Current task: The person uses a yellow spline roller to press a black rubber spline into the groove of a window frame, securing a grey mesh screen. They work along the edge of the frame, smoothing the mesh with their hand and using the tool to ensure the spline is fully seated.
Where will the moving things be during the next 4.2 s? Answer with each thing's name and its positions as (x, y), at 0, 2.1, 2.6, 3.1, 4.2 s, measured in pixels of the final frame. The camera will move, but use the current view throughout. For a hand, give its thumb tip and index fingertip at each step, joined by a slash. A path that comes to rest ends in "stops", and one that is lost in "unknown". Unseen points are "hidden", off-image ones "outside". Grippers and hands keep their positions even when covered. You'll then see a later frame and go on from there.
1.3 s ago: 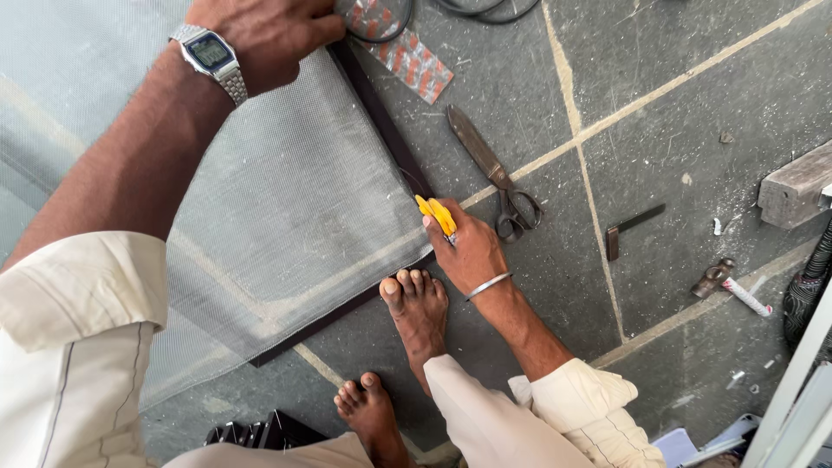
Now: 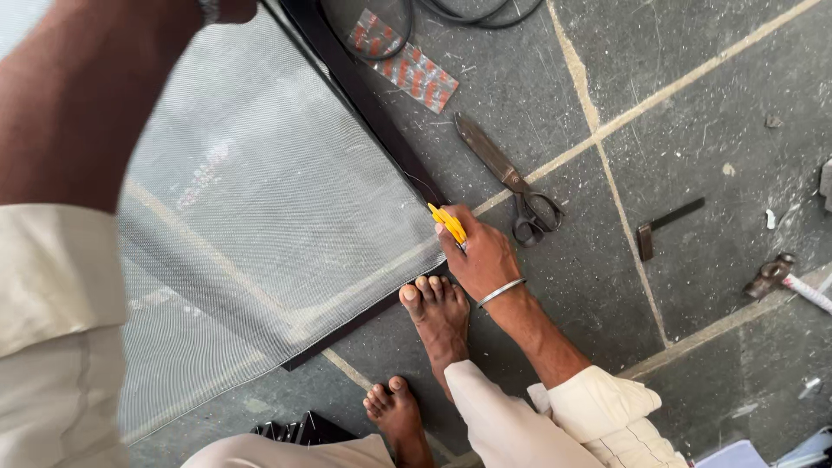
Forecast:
yellow spline roller: (452, 230) (431, 194) (430, 193) (432, 195) (407, 120)
black rubber spline: (325, 72) hidden hidden hidden (415, 34)
right hand: (440, 225)/(445, 208) (415, 193)/(427, 188) (417, 195)/(431, 190) (409, 194)/(427, 193) (390, 138)/(411, 125)

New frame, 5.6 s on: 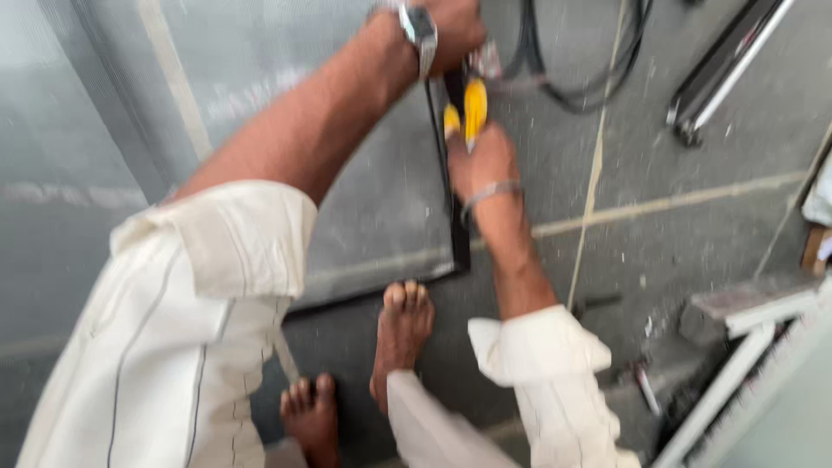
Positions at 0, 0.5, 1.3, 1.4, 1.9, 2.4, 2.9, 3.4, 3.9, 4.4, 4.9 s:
yellow spline roller: (471, 122) (471, 105) (481, 113) (475, 139) (476, 189) (483, 249) (471, 257) (479, 247) (473, 213) (472, 197) (482, 184)
black rubber spline: (520, 62) (531, 48) (543, 32) (532, 30) (545, 67) (555, 74) (529, 97) stops
left hand: (321, 380)/(319, 391) (381, 268)/(378, 267) (456, 13)/(462, 7) (457, 21)/(461, 19) (438, 126)/(445, 108) (447, 137)/(458, 140) (444, 273)/(448, 250) (444, 275)/(454, 251) (447, 279)/(454, 249) (445, 272)/(457, 240) (445, 270)/(458, 235)
right hand: (447, 131)/(461, 142) (453, 132)/(466, 141) (455, 102)/(472, 105) (457, 159)/(468, 168) (457, 190)/(462, 194) (462, 245)/(471, 228) (458, 248)/(469, 242) (457, 235)/(470, 227) (458, 223)/(473, 220) (456, 204)/(469, 196) (459, 182)/(472, 177)

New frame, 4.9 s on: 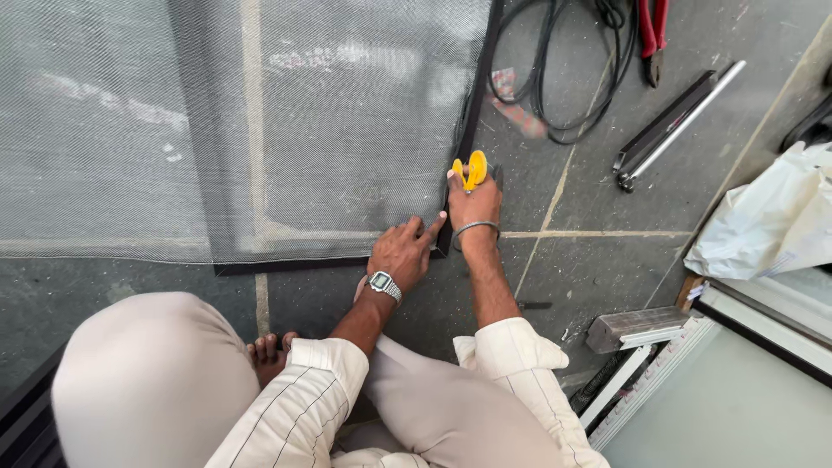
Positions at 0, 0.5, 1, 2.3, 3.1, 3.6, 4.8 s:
yellow spline roller: (472, 175) (474, 149) (479, 122) (452, 195) (451, 191) stops
black rubber spline: (542, 85) (542, 85) (542, 85) (516, 33) (504, 74) (506, 73) (532, 83)
left hand: (423, 249)/(443, 217) (418, 251)/(440, 219) (416, 256)/(437, 226) (479, 34)/(474, 34) (450, 72)/(469, 55) (440, 89)/(457, 59) (440, 94)/(443, 85)
right hand: (454, 169)/(463, 169) (452, 160)/(463, 165) (459, 142)/(473, 146) (438, 193)/(444, 189) (438, 188)/(444, 182) (435, 186)/(442, 185) (437, 179)/(449, 169)

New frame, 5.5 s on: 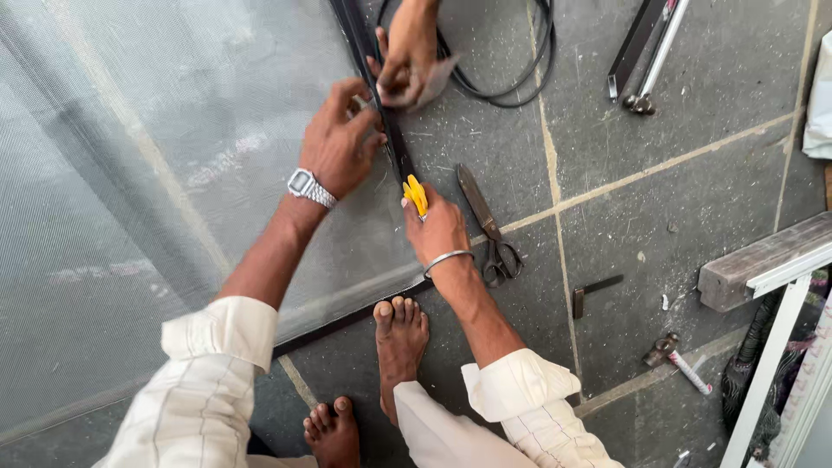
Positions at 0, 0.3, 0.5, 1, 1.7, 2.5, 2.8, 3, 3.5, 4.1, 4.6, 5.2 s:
yellow spline roller: (417, 199) (420, 202) (422, 200) (421, 195) (433, 196) (428, 173) (430, 156) (437, 191) (433, 164) (432, 157) (435, 137) (427, 143)
black rubber spline: (382, 117) (375, 112) (381, 112) (456, 31) stops
left hand: (381, 139)/(372, 123) (377, 142)/(360, 92) (380, 140)/(370, 100) (378, 140)/(357, 111) (393, 180)/(389, 157) (397, 176)/(389, 161) (391, 179)/(394, 162) (394, 170)/(394, 153) (405, 181)/(404, 163) (399, 172)/(398, 153) (402, 181)/(399, 165) (374, 114)/(349, 64)
right hand: (405, 199)/(415, 194) (405, 203)/(417, 196) (407, 200)/(420, 191) (406, 200)/(421, 189) (412, 204)/(425, 195) (412, 192)/(423, 185) (411, 185)/(424, 187) (409, 172)/(430, 168) (425, 178)/(442, 162) (419, 168)/(437, 155) (415, 158)/(429, 151) (407, 151)/(421, 138)

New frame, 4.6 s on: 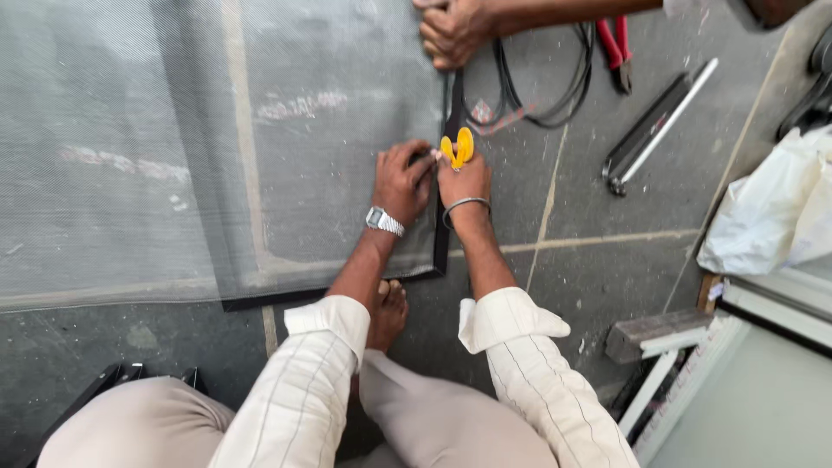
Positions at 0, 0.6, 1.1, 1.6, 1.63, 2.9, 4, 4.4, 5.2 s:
yellow spline roller: (459, 153) (454, 156) (458, 143) (452, 145) (457, 150) (488, 143) (482, 114) (488, 121) (476, 129)
left hand: (427, 178)/(433, 163) (422, 118)/(417, 72) (421, 110)/(414, 65) (425, 111)/(415, 67) (428, 103)/(418, 54) (416, 123)/(429, 84) (416, 112)/(455, 80) (444, 95)/(456, 71) (455, 88)/(447, 17)
right hand: (439, 165)/(449, 164) (437, 156)/(449, 150) (441, 142)/(453, 137) (443, 161)/(458, 164) (443, 148)/(458, 147) (471, 135)/(467, 130) (464, 116)/(463, 109) (468, 118)/(467, 108) (457, 132)/(457, 123)

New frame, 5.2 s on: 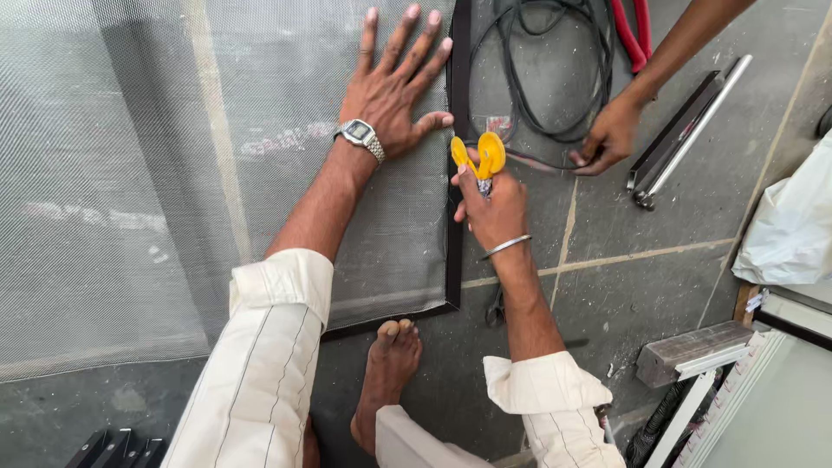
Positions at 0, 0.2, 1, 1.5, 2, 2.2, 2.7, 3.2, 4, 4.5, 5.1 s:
yellow spline roller: (484, 169) (484, 167) (491, 146) (493, 136) (473, 136) (475, 128) (482, 136) (485, 144) (471, 136) (473, 124) (476, 113)
left hand: (460, 125)/(449, 45) (458, 132)/(455, 51) (444, 109)/(434, 38) (441, 109)/(434, 32) (446, 112)/(435, 39) (442, 117)/(434, 48) (428, 98)/(438, 40) (431, 102)/(452, 53) (458, 97)/(458, 63) (456, 100)/(459, 71) (458, 85)/(458, 63)
right hand: (463, 174)/(462, 161) (461, 169)/(461, 157) (470, 143)/(470, 138) (471, 140)/(472, 136) (458, 138)/(467, 139) (462, 141)/(472, 141) (464, 136)/(468, 134) (461, 147)/(465, 148) (451, 137)/(455, 137) (452, 122)/(458, 127) (454, 110)/(457, 116)

